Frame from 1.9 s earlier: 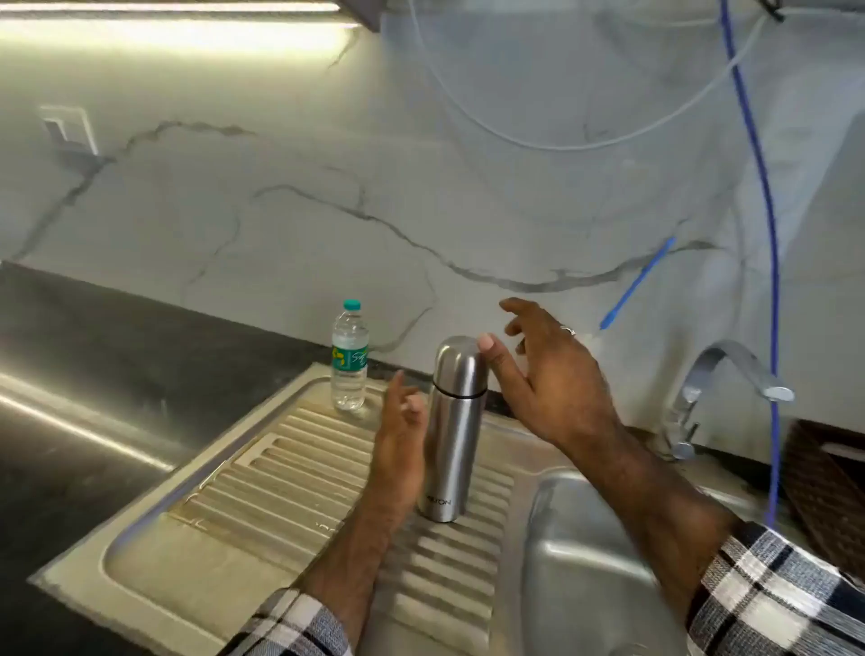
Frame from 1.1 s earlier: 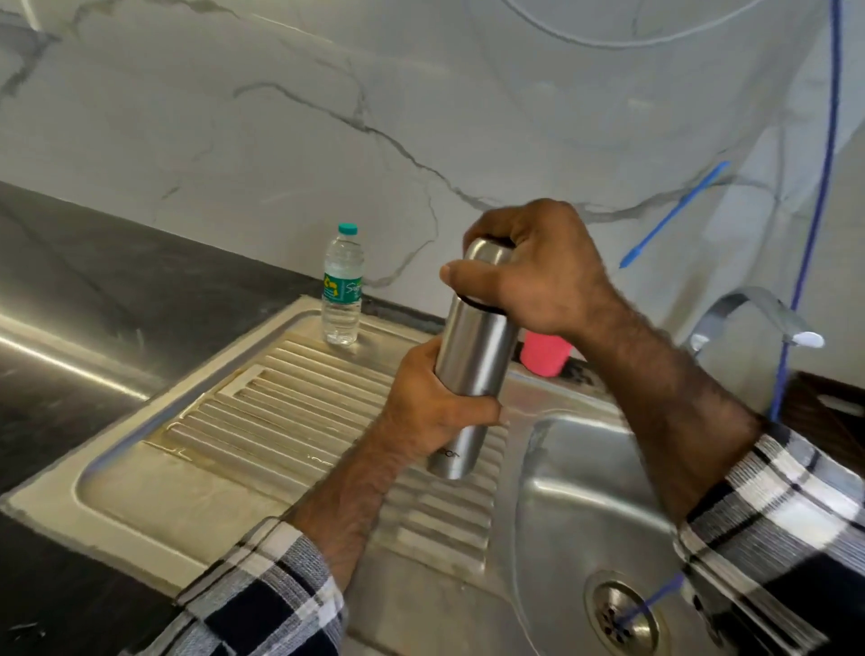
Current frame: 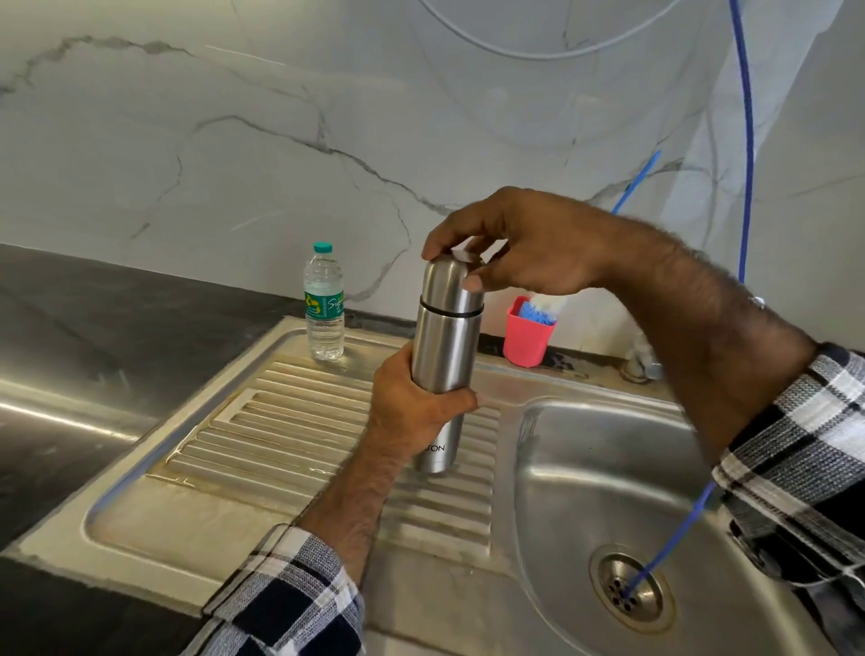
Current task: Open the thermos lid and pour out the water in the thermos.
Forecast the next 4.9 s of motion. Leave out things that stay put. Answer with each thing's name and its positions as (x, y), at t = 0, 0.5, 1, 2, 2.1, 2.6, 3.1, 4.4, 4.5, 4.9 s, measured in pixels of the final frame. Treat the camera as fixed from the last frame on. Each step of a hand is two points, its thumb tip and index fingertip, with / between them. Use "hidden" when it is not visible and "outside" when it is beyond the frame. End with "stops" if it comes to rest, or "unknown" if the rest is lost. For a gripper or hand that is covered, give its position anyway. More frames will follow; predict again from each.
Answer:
stainless steel thermos body: (442, 388) (446, 388) (440, 387) (406, 368) (408, 370) (471, 401) (527, 435) (494, 422) stops
steel thermos cup lid: (453, 284) (461, 284) (461, 280) (474, 407) (475, 407) (481, 419) stops
black thermos stopper: hidden hidden hidden (414, 266) (415, 268) (497, 291) (584, 311) (549, 314) stops
left hand: (481, 398)/(441, 354) (479, 401)/(448, 356) (478, 395)/(441, 354) (444, 378)/(406, 346) (445, 381)/(409, 349) (510, 422)/(476, 378) (559, 472)/(539, 422) (529, 447)/(499, 396) stops
right hand: (468, 286)/(429, 258) (446, 288)/(431, 262) (433, 283)/(436, 240) (455, 425)/(473, 389) (457, 428)/(472, 389) (560, 234)/(555, 250) (521, 297)/(569, 329) (551, 315)/(535, 285) (552, 313)/(537, 289) (551, 320)/(531, 292)

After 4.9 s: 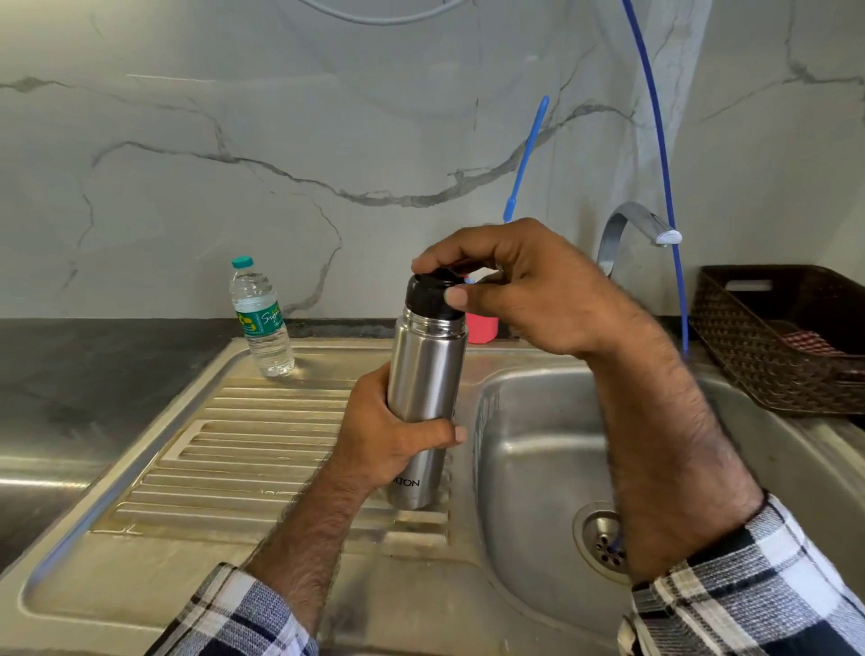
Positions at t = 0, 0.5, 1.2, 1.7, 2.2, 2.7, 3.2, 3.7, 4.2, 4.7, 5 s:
stainless steel thermos body: (423, 410) (423, 410) (425, 412) (424, 410) (414, 388) (270, 354) (251, 353) (294, 362) (559, 409) (651, 438) (659, 486)
black thermos stopper: (435, 295) (437, 292) (445, 287) (447, 287) (474, 232) (387, 379) (363, 430) stops
left hand: (461, 429)/(433, 383) (461, 431)/(433, 385) (463, 432)/(434, 384) (464, 434)/(434, 382) (448, 426)/(421, 381) (321, 370)/(275, 341) (302, 368)/(256, 340) (343, 383)/(301, 350) (602, 447)/(570, 394) (538, 348)/(550, 383) (524, 364)/(532, 391)
right hand: (447, 294)/(423, 269) (447, 288)/(417, 267) (422, 293)/(426, 267) (433, 303)/(423, 268) (461, 233)/(468, 188) (377, 403)/(376, 360) (347, 448)/(360, 409) (406, 276)/(423, 293) (559, 361)/(556, 331) (616, 367)/(609, 383) (584, 409)/(614, 442)

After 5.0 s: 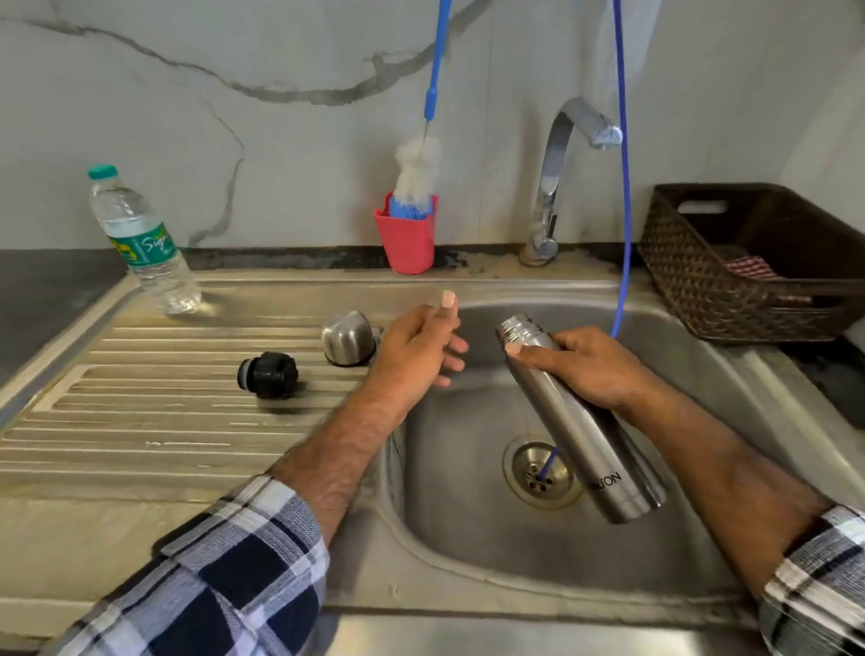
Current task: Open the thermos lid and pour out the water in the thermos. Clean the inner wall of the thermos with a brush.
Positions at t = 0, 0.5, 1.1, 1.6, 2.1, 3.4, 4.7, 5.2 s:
stainless steel thermos body: (581, 422) (598, 444) (598, 452) (598, 467) (603, 475) (628, 442) (369, 278) (352, 274)
blue and white bottle brush: (430, 107) (430, 107) (430, 107) (430, 107) (430, 107) (430, 107) (430, 107) (446, 83)
left hand: (447, 296)/(459, 327) (445, 296)/(449, 318) (450, 298)/(450, 324) (455, 299)/(453, 328) (456, 300)/(455, 328) (452, 300)/(451, 326) (412, 291)/(373, 270) (390, 282)/(360, 263)
right hand: (509, 344)/(543, 378) (517, 360)/(546, 394) (512, 369)/(544, 404) (506, 383)/(540, 416) (507, 390)/(537, 427) (537, 361)/(551, 409) (457, 164)/(443, 150) (453, 49)/(460, 52)

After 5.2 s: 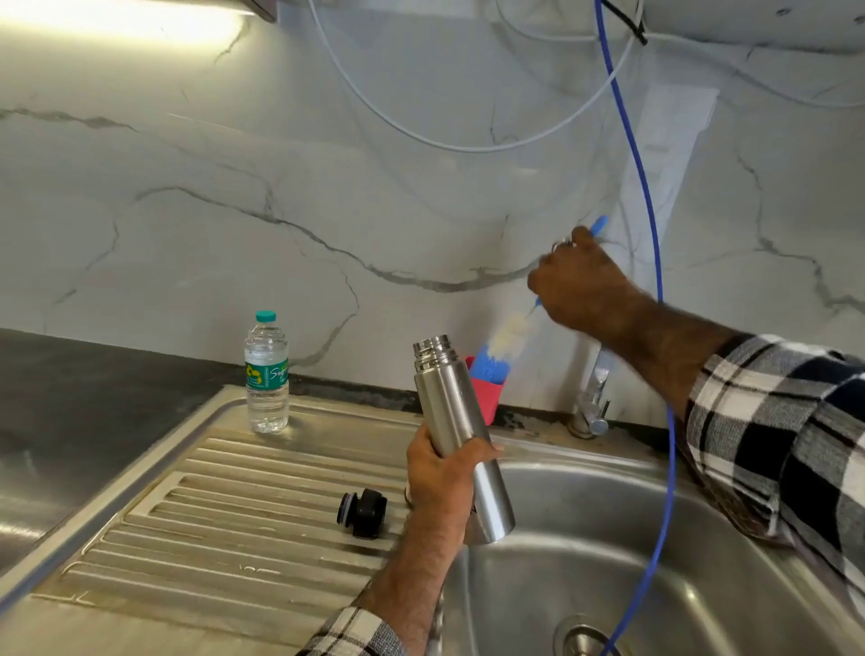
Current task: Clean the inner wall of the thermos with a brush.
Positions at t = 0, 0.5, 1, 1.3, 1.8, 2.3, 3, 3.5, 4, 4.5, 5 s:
stainless steel thermos body: (462, 436) (459, 436) (460, 436) (466, 438) (456, 426) (402, 423) (408, 421) (429, 425) (422, 427) (436, 438) (449, 448)
blue and white bottle brush: (539, 302) (527, 293) (555, 270) (563, 271) (646, 254) (638, 226) (635, 209) (522, 360) (528, 391) (545, 416) (555, 431)
left hand: (502, 450)/(463, 425) (496, 451)/(464, 425) (500, 453)/(464, 427) (507, 456)/(470, 428) (495, 450)/(456, 413) (433, 449)/(395, 408) (430, 469)/(401, 405) (448, 480)/(417, 404) (422, 476)/(404, 394) (430, 484)/(420, 403) (434, 491)/(433, 410)
right hand: (553, 287)/(555, 287) (543, 273)/(545, 277) (590, 252)/(592, 246) (594, 256)/(602, 250) (681, 244)/(668, 249) (677, 206)/(661, 204) (680, 174)/(653, 180) (549, 333)/(550, 333) (568, 374)/(582, 382) (587, 403)/(596, 414) (591, 415)/(606, 440)

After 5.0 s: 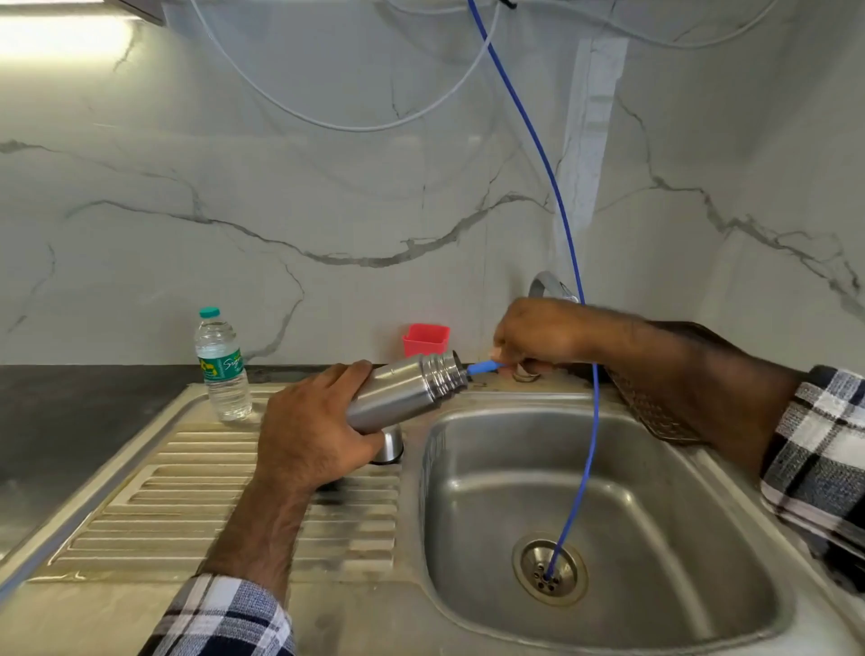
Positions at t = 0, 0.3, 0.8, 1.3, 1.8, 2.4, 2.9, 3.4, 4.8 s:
stainless steel thermos body: (383, 399) (380, 391) (363, 386) (375, 390) (379, 394) (383, 401) (364, 397) (373, 400) (425, 439)
blue and white bottle brush: (472, 371) (460, 339) (443, 336) (455, 335) (464, 354) (472, 363) (468, 333) (484, 338) (512, 427)
left hand: (374, 437)/(364, 368) (389, 427)/(359, 362) (378, 424)/(345, 362) (391, 427)/(357, 360) (386, 434)/(360, 364) (385, 445)/(373, 371) (374, 436)/(349, 362) (378, 441)/(364, 369) (453, 490)/(422, 404)
right hand: (494, 350)/(510, 370) (487, 310)/(506, 315) (481, 313)/(489, 313) (483, 319)/(496, 313) (489, 330)/(509, 330) (485, 352)/(493, 352) (496, 319)/(491, 319) (506, 322)/(506, 325) (527, 414)/(532, 423)

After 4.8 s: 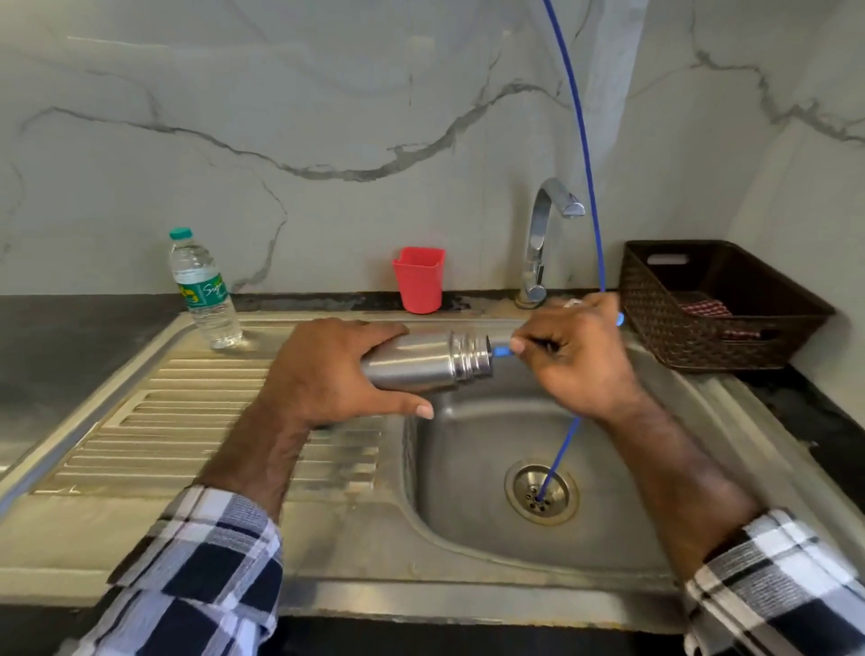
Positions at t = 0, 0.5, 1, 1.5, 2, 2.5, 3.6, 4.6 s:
stainless steel thermos body: (401, 364) (376, 345) (393, 357) (391, 354) (382, 347) (379, 355) (383, 344) (398, 345)
blue and white bottle brush: (497, 352) (508, 327) (505, 347) (512, 338) (516, 329) (475, 351) (479, 344) (491, 329)
left hand: (427, 415)/(402, 328) (410, 367)/(375, 330) (421, 391)/(390, 335) (416, 389)/(386, 329) (422, 372)/(389, 329) (412, 384)/(381, 333) (415, 375)/(374, 330) (435, 375)/(391, 327)
right hand: (514, 337)/(520, 347) (531, 316)/(530, 320) (519, 333)/(519, 340) (531, 327)/(535, 333) (532, 315)/(528, 322) (503, 337)/(510, 348) (500, 329)/(517, 352) (510, 319)/(520, 321)

